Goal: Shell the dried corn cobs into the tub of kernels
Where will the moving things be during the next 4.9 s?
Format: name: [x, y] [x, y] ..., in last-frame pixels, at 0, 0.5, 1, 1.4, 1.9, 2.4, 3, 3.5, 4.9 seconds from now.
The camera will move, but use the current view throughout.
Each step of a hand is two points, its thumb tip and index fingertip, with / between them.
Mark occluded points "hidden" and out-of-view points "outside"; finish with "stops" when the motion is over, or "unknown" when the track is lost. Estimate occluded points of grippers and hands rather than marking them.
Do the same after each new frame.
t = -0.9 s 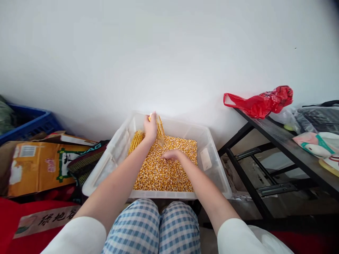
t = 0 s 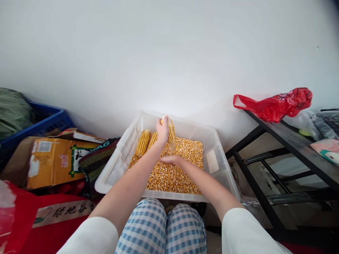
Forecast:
partly shelled yellow corn cob: hidden hidden [173, 135] [174, 139] [175, 129] [167, 129] [166, 128] [167, 130] [168, 132]

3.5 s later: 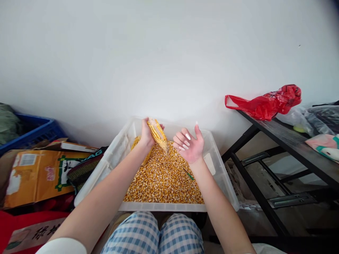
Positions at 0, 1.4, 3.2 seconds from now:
partly shelled yellow corn cob: [158, 135] [159, 137] [164, 142]
left hand: [147, 118]/[156, 121] [150, 119]/[159, 123] [162, 127]/[166, 131]
right hand: [196, 124]/[190, 140] [167, 138]/[161, 145] [167, 139]/[165, 137]

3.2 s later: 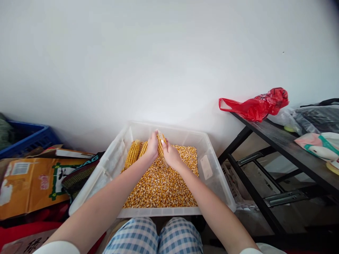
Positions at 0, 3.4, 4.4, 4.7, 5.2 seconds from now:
partly shelled yellow corn cob: [160, 146] [176, 142] [176, 143] [176, 143] [173, 142]
left hand: [159, 131]/[162, 135] [185, 153]/[181, 148] [187, 157]/[183, 150] [186, 156]/[183, 152] [183, 153]/[181, 150]
right hand: [163, 142]/[162, 140] [185, 130]/[180, 129] [179, 133]/[180, 128] [181, 132]/[179, 129] [178, 133]/[177, 129]

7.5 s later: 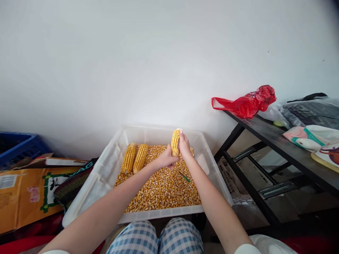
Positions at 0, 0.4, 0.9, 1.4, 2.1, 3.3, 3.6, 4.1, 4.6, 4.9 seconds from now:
partly shelled yellow corn cob: [175, 145] [177, 146] [178, 148] [175, 145] [174, 145] [169, 143] [169, 143] [168, 142] stops
left hand: [181, 159]/[176, 151] [180, 161]/[176, 152] [182, 161]/[177, 152] [181, 158]/[179, 152] [181, 158]/[177, 160] [178, 154]/[175, 157] [178, 155]/[175, 157] [176, 152]/[173, 155] stops
right hand: [182, 132]/[176, 135] [186, 132]/[178, 137] [186, 131]/[179, 135] [183, 131]/[176, 135] [180, 132]/[173, 137] [174, 135]/[169, 137] [173, 135]/[167, 139] [171, 136]/[166, 135] [167, 138]/[166, 134] [168, 138]/[166, 134]

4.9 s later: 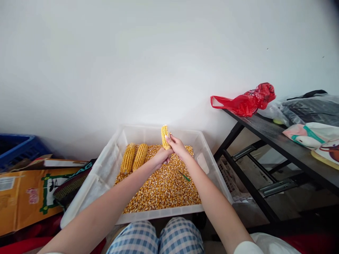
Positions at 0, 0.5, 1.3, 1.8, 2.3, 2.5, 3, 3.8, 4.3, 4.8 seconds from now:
partly shelled yellow corn cob: [166, 140] [166, 140] [169, 139] [167, 141] [167, 140] [168, 140] [171, 142] [173, 147] [173, 148] [172, 143]
left hand: [176, 151]/[172, 154] [175, 153]/[170, 155] [176, 152]/[171, 156] [174, 151]/[169, 151] [174, 152]/[170, 151] [174, 151]/[171, 150] [176, 154]/[174, 152] [176, 158]/[175, 156] [176, 160]/[175, 156] [179, 155]/[176, 153]
right hand: [167, 137]/[165, 133] [168, 137]/[165, 134] [175, 131]/[176, 129] [171, 136]/[172, 131] [169, 136]/[171, 131] [168, 137]/[171, 131] [176, 134]/[172, 138] unknown

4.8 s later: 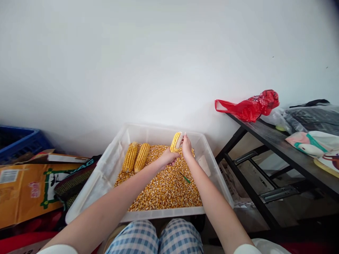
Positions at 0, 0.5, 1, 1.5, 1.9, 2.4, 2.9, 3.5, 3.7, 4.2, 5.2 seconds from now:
partly shelled yellow corn cob: [176, 144] [169, 133] [159, 138] [161, 138] [161, 141] [173, 149] [176, 151] [176, 153] [175, 154] [174, 154] [179, 151]
left hand: [182, 156]/[179, 154] [163, 129]/[162, 133] [160, 127]/[155, 124] [163, 130]/[156, 123] [163, 130]/[163, 132] [176, 137]/[183, 143] [179, 141]/[182, 136] [178, 143]/[183, 139] [177, 143]/[183, 140] [178, 140]/[182, 140] [178, 142]/[183, 143]

